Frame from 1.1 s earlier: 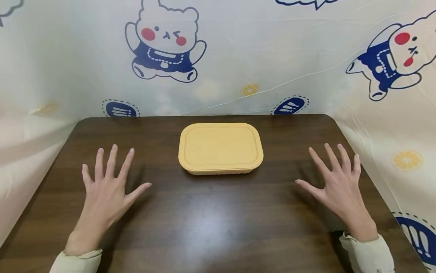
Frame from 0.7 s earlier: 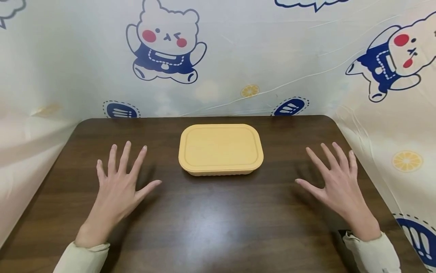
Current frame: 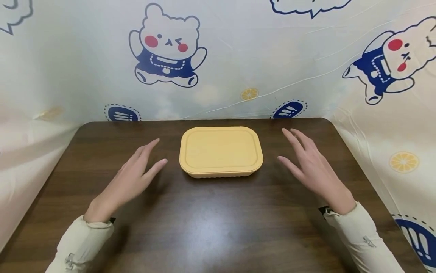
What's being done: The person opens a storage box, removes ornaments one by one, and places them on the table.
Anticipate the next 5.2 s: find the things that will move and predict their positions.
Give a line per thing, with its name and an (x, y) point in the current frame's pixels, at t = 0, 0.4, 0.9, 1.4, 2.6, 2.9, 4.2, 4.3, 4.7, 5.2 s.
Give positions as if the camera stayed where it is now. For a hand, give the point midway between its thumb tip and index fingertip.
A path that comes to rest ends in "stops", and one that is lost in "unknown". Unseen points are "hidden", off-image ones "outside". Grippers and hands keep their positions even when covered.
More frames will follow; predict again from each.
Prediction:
yellow box lid: (221, 149) (221, 149) (221, 149) (221, 149) (221, 148) (221, 148) (222, 150) (221, 152) (219, 163) (223, 179)
left hand: (156, 150) (165, 142) (168, 134) (174, 139) (177, 143) (178, 142) (172, 141) (171, 143) (169, 155) (172, 170)
right hand: (276, 145) (259, 136) (253, 129) (259, 128) (249, 141) (250, 140) (255, 142) (254, 144) (253, 153) (258, 169)

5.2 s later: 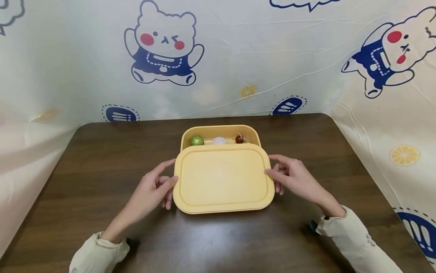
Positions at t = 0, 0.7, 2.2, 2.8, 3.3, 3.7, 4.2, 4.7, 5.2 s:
yellow box lid: (223, 177) (223, 204) stops
left hand: (172, 170) (173, 197) (175, 194) (167, 175) (163, 154) (163, 138) (169, 140) (174, 145) (174, 142)
right hand: (258, 167) (259, 193) (252, 188) (258, 167) (250, 147) (244, 141) (244, 136) (238, 142) (235, 147)

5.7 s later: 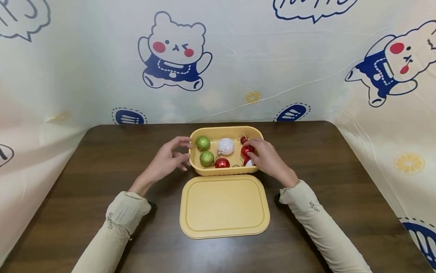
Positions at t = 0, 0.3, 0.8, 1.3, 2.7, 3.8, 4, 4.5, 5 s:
shiny red ball ornament: (247, 152) (244, 152) (244, 151) (239, 155) (248, 144) (268, 134) (273, 134) (282, 132) (298, 132)
right hand: (239, 150) (238, 150) (238, 150) (237, 148) (243, 143) (263, 131) (267, 130) (279, 129) (291, 128)

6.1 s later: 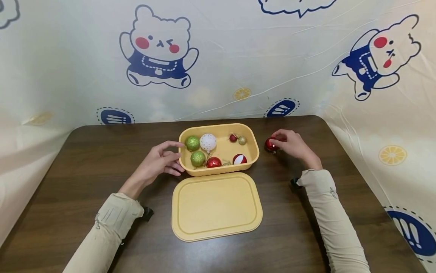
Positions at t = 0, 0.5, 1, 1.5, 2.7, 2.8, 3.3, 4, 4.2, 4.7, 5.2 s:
red and white ball ornament: (240, 160) (240, 160) (240, 160) (240, 160) (240, 160) (240, 160) (238, 158) (237, 156) (238, 155) (241, 151) (241, 149)
right hand: (265, 139) (270, 135) (267, 130) (259, 131) (228, 154) (227, 154) (225, 157) (225, 154) (226, 152) (229, 149) (231, 148)

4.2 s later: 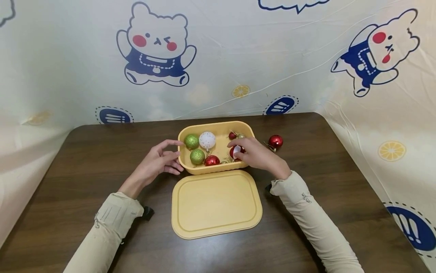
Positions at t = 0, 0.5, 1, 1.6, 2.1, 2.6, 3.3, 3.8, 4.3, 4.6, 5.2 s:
red and white ball ornament: (236, 152) (240, 149) (240, 147) (240, 145) (247, 140) (257, 134) (284, 131) (291, 141) (289, 144) stops
right hand: (225, 150) (227, 147) (229, 146) (230, 144) (238, 138) (250, 132) (275, 127) (281, 136) (281, 140) stops

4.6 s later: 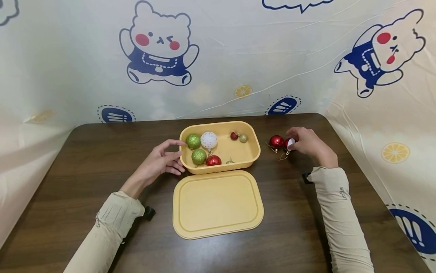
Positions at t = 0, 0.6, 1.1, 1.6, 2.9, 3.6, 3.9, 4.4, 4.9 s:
right hand: (282, 140) (280, 140) (282, 135) (274, 132) (229, 136) (215, 149) (213, 152) (221, 160) (221, 161)

